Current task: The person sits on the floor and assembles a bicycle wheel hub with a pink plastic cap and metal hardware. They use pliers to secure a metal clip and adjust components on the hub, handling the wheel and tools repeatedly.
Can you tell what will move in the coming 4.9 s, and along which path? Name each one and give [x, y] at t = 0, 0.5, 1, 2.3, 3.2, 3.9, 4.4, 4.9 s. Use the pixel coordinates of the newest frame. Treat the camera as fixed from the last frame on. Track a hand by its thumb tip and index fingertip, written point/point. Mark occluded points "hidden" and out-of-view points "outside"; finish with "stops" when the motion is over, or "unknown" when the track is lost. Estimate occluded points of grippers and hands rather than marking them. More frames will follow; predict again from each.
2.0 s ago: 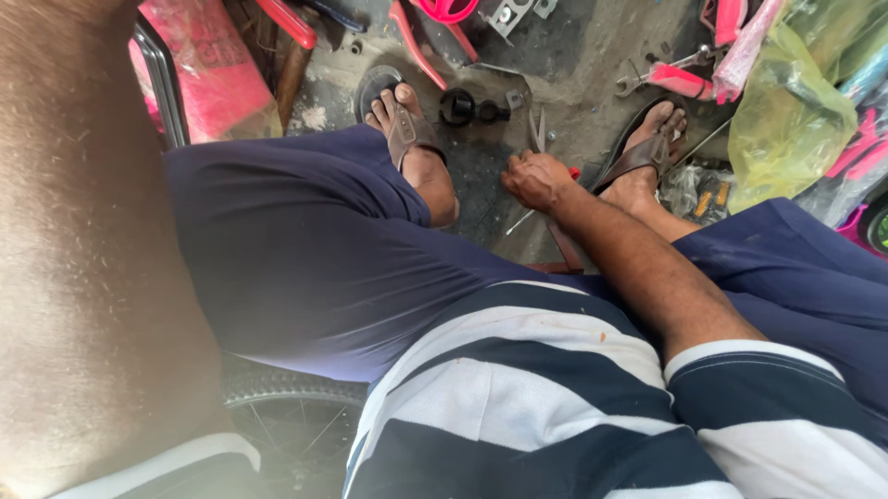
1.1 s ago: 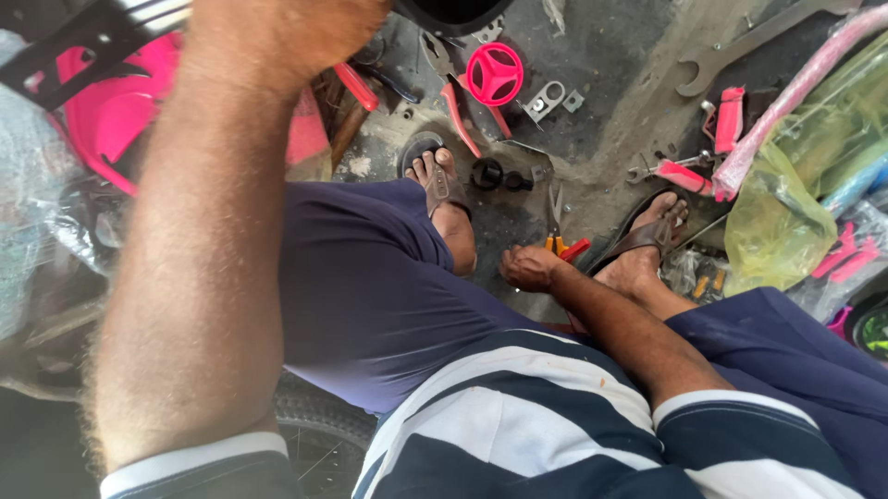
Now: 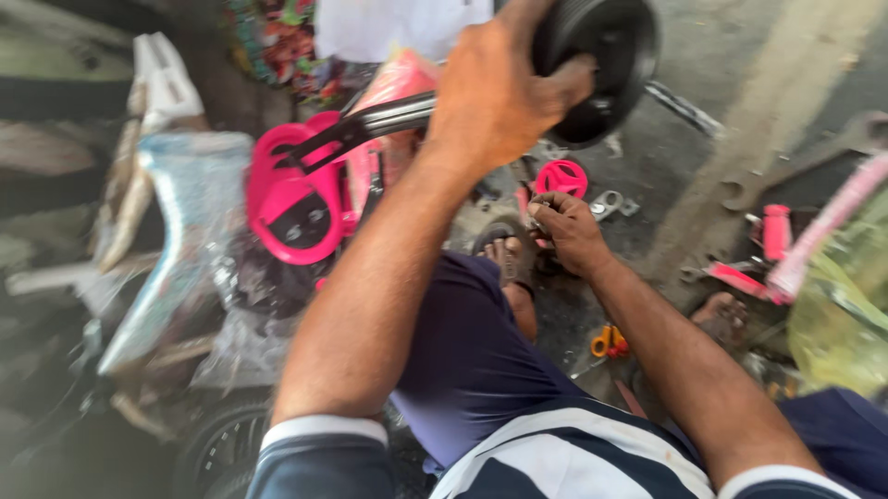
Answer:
black training wheel with metal bracket: [594, 62] [686, 82] [751, 77] [750, 251] [698, 280] [678, 296] [670, 299] [684, 309]
thin metal cotter pin: [534, 208] hidden hidden hidden [798, 286] [725, 264] hidden hidden
left hand: [581, 64]/[562, 1] [601, 76]/[594, 36] [627, 74]/[625, 17] [662, 210]/[670, 148] [667, 257]/[691, 202] [678, 273]/[706, 217] [681, 278]/[712, 228] [681, 276]/[701, 239]
right hand: [534, 208]/[530, 209] [511, 217]/[503, 211] [469, 179]/[468, 176] [769, 280]/[782, 238] [779, 297]/[799, 262] [721, 270]/[743, 253] [709, 271]/[713, 244] [708, 275]/[712, 242]

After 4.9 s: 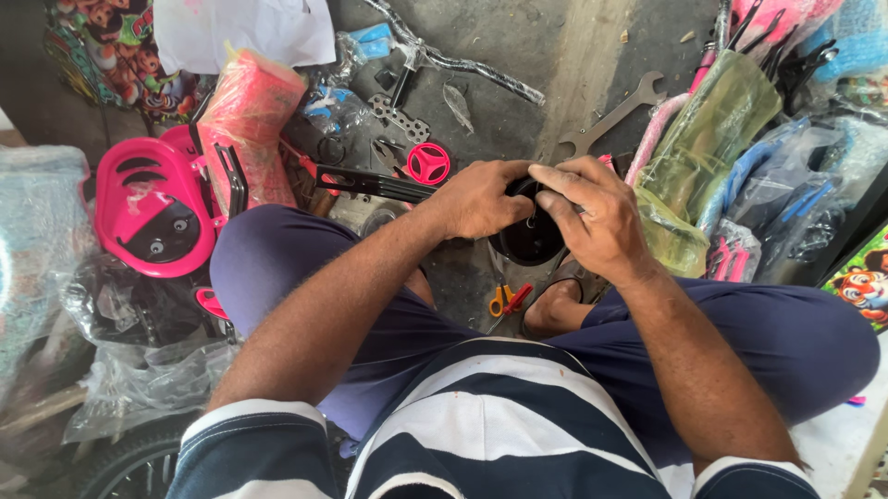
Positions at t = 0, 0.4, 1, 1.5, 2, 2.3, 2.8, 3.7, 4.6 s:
black training wheel with metal bracket: [529, 226] [541, 227] [539, 227] [550, 178] [549, 177] [542, 182] stops
pliers with pink-red handles: [391, 159] [391, 159] [391, 159] [391, 159] [391, 159] [391, 159] [395, 155] [629, 123] outside
thin metal cotter pin: hidden hidden hidden hidden [675, 151] [657, 156] [650, 148] [574, 146] [445, 23]
left hand: [527, 206]/[537, 176] [526, 207]/[541, 172] [525, 215]/[537, 171] [517, 185]/[511, 157] [527, 193]/[505, 180] [506, 175]/[488, 168] [401, 185]/[388, 191] [570, 166]/[561, 153] [453, 41]/[444, 56]
right hand: [542, 197]/[537, 167] [543, 194]/[545, 177] [549, 185]/[548, 175] [718, 144]/[721, 136] [690, 152]/[697, 142] [673, 158]/[681, 151] [663, 156]/[668, 151] [587, 136]/[585, 134] [464, 237]/[464, 209]

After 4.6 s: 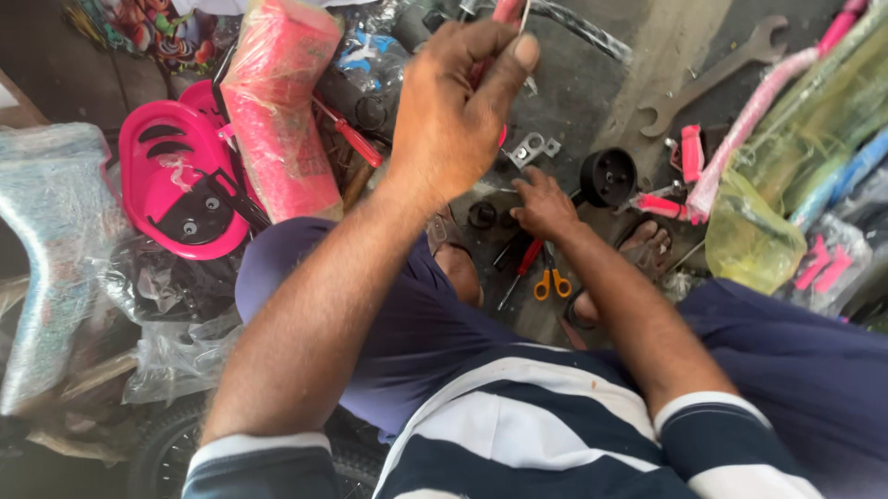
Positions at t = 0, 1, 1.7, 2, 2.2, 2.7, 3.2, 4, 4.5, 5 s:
pliers with pink-red handles: [505, 19] [579, 127] [761, 196] [854, 152] [723, 178] [670, 197] [655, 189] [658, 185] [664, 192] [657, 204]
thin metal cotter pin: [524, 17] hidden hidden hidden [622, 129] [628, 125] [633, 119] stops
left hand: [535, 45]/[519, 57] [585, 70]/[600, 94] [579, 94]/[585, 67] [570, 131]/[571, 120] [592, 131]/[588, 125] [605, 125]/[595, 128] [613, 121]/[603, 124] [614, 116]/[618, 116] [627, 134]/[631, 117] [607, 115]/[613, 104]
right hand: [516, 213]/[518, 182] [620, 89]/[579, 74] [724, 196]/[711, 165] [754, 171]/[738, 163] [670, 202]/[650, 186] [633, 225]/[605, 190] [621, 216]/[608, 188] [623, 212]/[614, 200] [632, 218]/[609, 213] [638, 223]/[607, 198]

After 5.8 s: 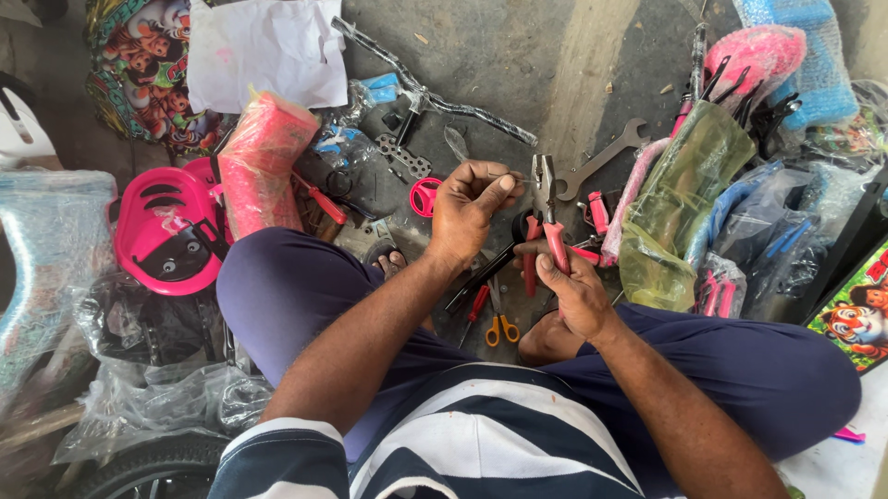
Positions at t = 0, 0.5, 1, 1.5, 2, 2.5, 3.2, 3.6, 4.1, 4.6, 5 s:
pliers with pink-red handles: [547, 220] [541, 220] [564, 216] [585, 202] [546, 225] [542, 226] [537, 235] [518, 240] [537, 238] stops
thin metal cotter pin: [524, 182] hidden hidden hidden [528, 185] hidden hidden hidden hidden [523, 205] hidden
left hand: [507, 180]/[505, 175] [502, 200]/[507, 184] [522, 207]/[524, 203] [532, 240]/[543, 222] [514, 197]/[521, 192] [512, 205]/[517, 196] [541, 216]/[522, 217] [511, 219]/[500, 226] [518, 216]/[523, 218] [516, 215]/[517, 206] [516, 217]/[516, 209]
right hand: [542, 259]/[520, 251] [532, 259]/[537, 252] [551, 252]/[539, 242] [560, 245]/[559, 241] [537, 263]/[538, 232] [534, 266]/[532, 248] [528, 266]/[554, 239] [532, 278]/[549, 253] [531, 270]/[542, 237] [529, 273]/[526, 252] [530, 279]/[530, 249]

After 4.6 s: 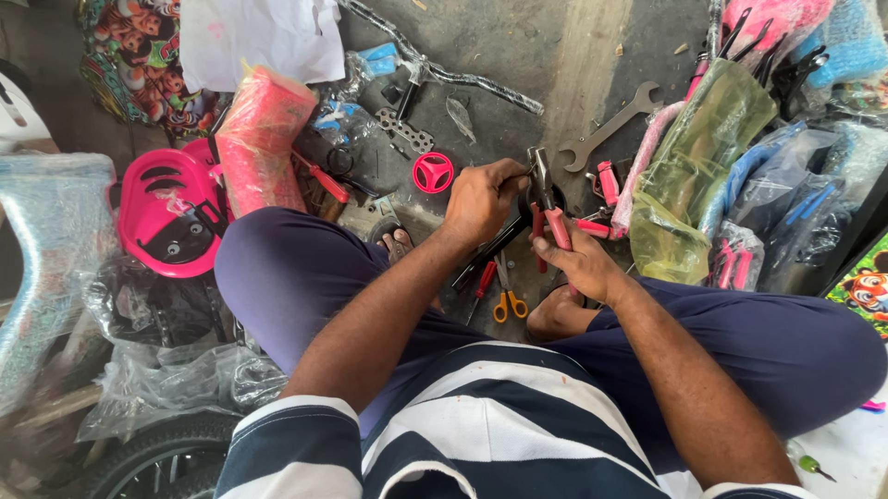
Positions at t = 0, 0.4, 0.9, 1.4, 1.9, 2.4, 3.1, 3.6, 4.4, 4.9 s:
pliers with pink-red handles: [548, 207] [549, 210] [551, 212] [538, 218] [543, 211] [552, 206] [548, 219] [543, 221] [535, 223] [533, 206]
left hand: [523, 181]/[524, 172] [522, 183]/[522, 175] [523, 189]/[521, 184] [535, 188]/[511, 198] [523, 190]/[528, 194] [526, 181]/[539, 171] [525, 188]/[514, 198] [523, 193]/[517, 197] [528, 194]/[516, 202] [508, 193]/[504, 206]
right hand: [537, 242]/[534, 221] [538, 248]/[538, 218] [540, 251]/[541, 220] [535, 258]/[550, 229] [547, 244]/[560, 209] [542, 260]/[542, 234] [546, 271]/[533, 253] [540, 274]/[525, 251] [527, 275]/[525, 252] [535, 244]/[545, 209]

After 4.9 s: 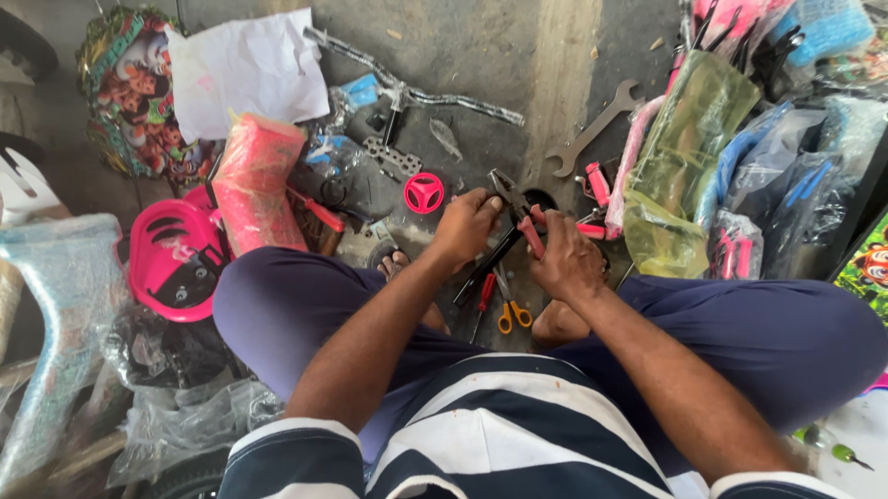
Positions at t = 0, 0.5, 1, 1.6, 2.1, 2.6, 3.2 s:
black training wheel with metal bracket: [537, 208] [537, 208] [537, 208] [537, 208] [521, 229] [566, 192] [525, 241]
pliers with pink-red handles: [522, 212] [543, 250] [489, 275] [504, 275] stops
thin metal cotter pin: hidden hidden hidden [616, 173] [620, 159] [614, 167] [546, 241]
left hand: [498, 200]/[496, 213] [486, 191]/[494, 181] [490, 207]/[491, 200] [533, 201]/[517, 198] [511, 238]/[491, 233] [542, 192]/[547, 182] [523, 218]/[551, 202]
right hand: [530, 249]/[536, 213] [535, 285]/[534, 269] [505, 288]/[504, 265] [620, 183]/[619, 160] [626, 167]/[629, 155] [615, 181]/[618, 155] [567, 242]/[571, 236]

